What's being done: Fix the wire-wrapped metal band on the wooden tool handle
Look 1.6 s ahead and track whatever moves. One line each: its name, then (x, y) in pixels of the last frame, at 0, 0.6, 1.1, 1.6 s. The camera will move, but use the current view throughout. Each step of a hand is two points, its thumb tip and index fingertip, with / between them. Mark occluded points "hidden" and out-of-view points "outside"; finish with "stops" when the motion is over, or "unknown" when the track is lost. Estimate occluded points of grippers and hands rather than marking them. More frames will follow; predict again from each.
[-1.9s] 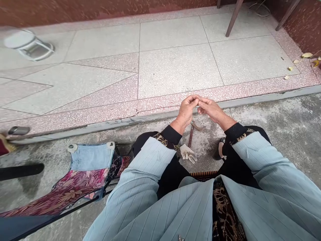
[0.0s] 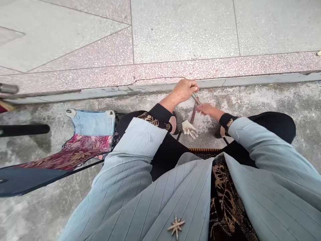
white work glove: (189, 129) (190, 126) (190, 125) (211, 121)
left hand: (197, 88)/(197, 92) (181, 96)/(181, 100) (180, 98)/(183, 98) (189, 94)/(190, 93)

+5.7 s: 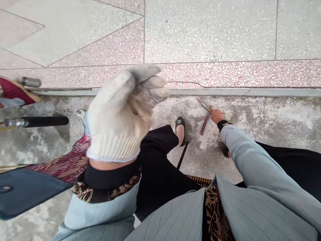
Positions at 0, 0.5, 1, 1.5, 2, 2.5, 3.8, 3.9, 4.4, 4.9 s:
wooden tool handle with wire band: (207, 107) (213, 105) (269, 91) (282, 122) outside (267, 148) (261, 160) (282, 138) (273, 79) (303, 97)
left hand: (128, 75)/(152, 76) (156, 70)/(167, 71) (239, 55)/(263, 53) (275, 103)/(261, 108) (273, 116)/(267, 117) (259, 124)/(255, 125) (248, 112)/(235, 116) (246, 110)/(233, 116) (253, 138)/(239, 135) (237, 116)/(236, 118)
right hand: (212, 114)/(213, 111) (216, 114)/(216, 111) (274, 117)/(251, 107) (297, 123)/(257, 135) outside (283, 143)/(279, 137) (277, 135)/(259, 126) (283, 150)/(271, 136) (269, 89)/(270, 85) (305, 118)/(281, 94)

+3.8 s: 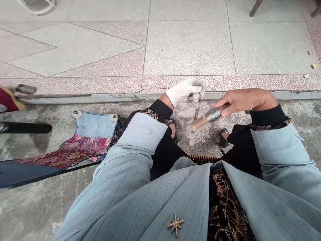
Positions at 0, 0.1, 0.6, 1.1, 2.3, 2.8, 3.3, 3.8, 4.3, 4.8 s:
wooden tool handle with wire band: (217, 113) (218, 92) (223, 77) (220, 72) (219, 74) (219, 69) (221, 66) (220, 64) (223, 62) (216, 66)
small reddish-brown stick: (195, 118) (195, 118) (195, 118) (195, 118) (196, 122) (197, 122) (194, 121) (188, 123) (193, 120) (191, 121)
left hand: (207, 89)/(202, 95) (206, 89)/(202, 95) (210, 101)/(205, 104) (204, 95)/(204, 98) (203, 78)/(209, 84) (208, 88)/(210, 86) (208, 89)/(210, 82) (206, 85)/(209, 81) (202, 81)/(204, 79) (202, 86)/(207, 82)
right hand: (217, 93)/(212, 94) (217, 95)/(216, 95) (222, 82)/(223, 81) (222, 80)/(215, 74) (224, 76)/(216, 80) (220, 69)/(219, 74) (221, 66)/(219, 71) (223, 64)/(221, 70) (224, 60)/(224, 69) (216, 64)/(217, 72)

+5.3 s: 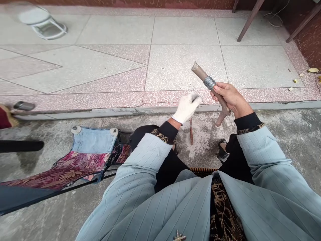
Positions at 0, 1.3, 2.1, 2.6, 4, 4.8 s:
wooden tool handle with wire band: (212, 86) (209, 85) (211, 83) (212, 84) hidden (220, 99)
small reddish-brown stick: (191, 132) (195, 132) (199, 133) (190, 134) (187, 135) (202, 137)
left hand: (201, 99)/(201, 104) (202, 96)/(204, 106) (208, 100)/(205, 109) (203, 98)/(202, 104) (206, 112)/(205, 115) (208, 120)/(206, 122)

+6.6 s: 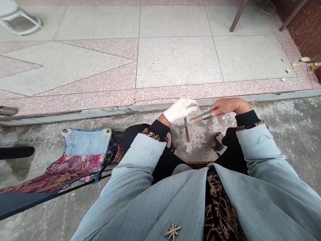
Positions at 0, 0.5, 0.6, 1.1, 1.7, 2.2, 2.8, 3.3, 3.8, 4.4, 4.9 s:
wooden tool handle with wire band: (209, 114) (210, 101) (209, 96) (207, 108) (207, 100) (207, 96) (207, 116) (211, 88) (208, 106) (209, 114) (211, 92)
small reddish-brown stick: (187, 130) (182, 133) (185, 132) (193, 133) (183, 136) (192, 135) (189, 136) (190, 134) (191, 133) (191, 136) (191, 138)
left hand: (196, 108)/(198, 110) (200, 108)/(200, 110) (201, 110)/(200, 114) (198, 111)/(198, 113) (200, 106)/(199, 109) (200, 109)/(199, 113) (196, 108)/(198, 110) (203, 110)/(203, 113) (200, 113)/(199, 115) (200, 112)/(202, 114) (206, 116)/(205, 120)
right hand: (210, 117)/(214, 119) (211, 104)/(211, 108) (207, 99)/(213, 103) (210, 110)/(215, 112) (208, 104)/(210, 106) (208, 99)/(211, 101) (210, 119)/(212, 120) (209, 91)/(214, 97) (211, 109)/(215, 111) (212, 118)/(214, 119) (210, 95)/(216, 98)

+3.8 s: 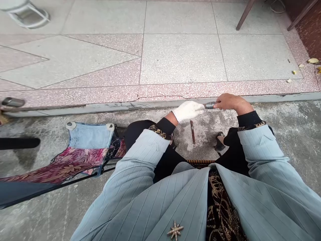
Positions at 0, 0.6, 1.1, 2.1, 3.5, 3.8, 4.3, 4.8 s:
wooden tool handle with wire band: (212, 105) (212, 113) (215, 91) (212, 103) (214, 105) (213, 95) (211, 118) (212, 108)
small reddish-brown stick: (193, 132) (193, 135) (193, 137) (196, 133) hidden (199, 130) (198, 130) (198, 136)
left hand: (203, 112)/(201, 113) (204, 110)/(205, 113) (209, 115)/(208, 119) (207, 109)/(206, 114) unknown
right hand: (214, 108)/(218, 110) (215, 117)/(217, 118) (214, 94)/(219, 97) (214, 109)/(216, 110) (215, 111)/(218, 112) (213, 98)/(217, 102) (215, 118)/(220, 119) (215, 113)/(218, 114)

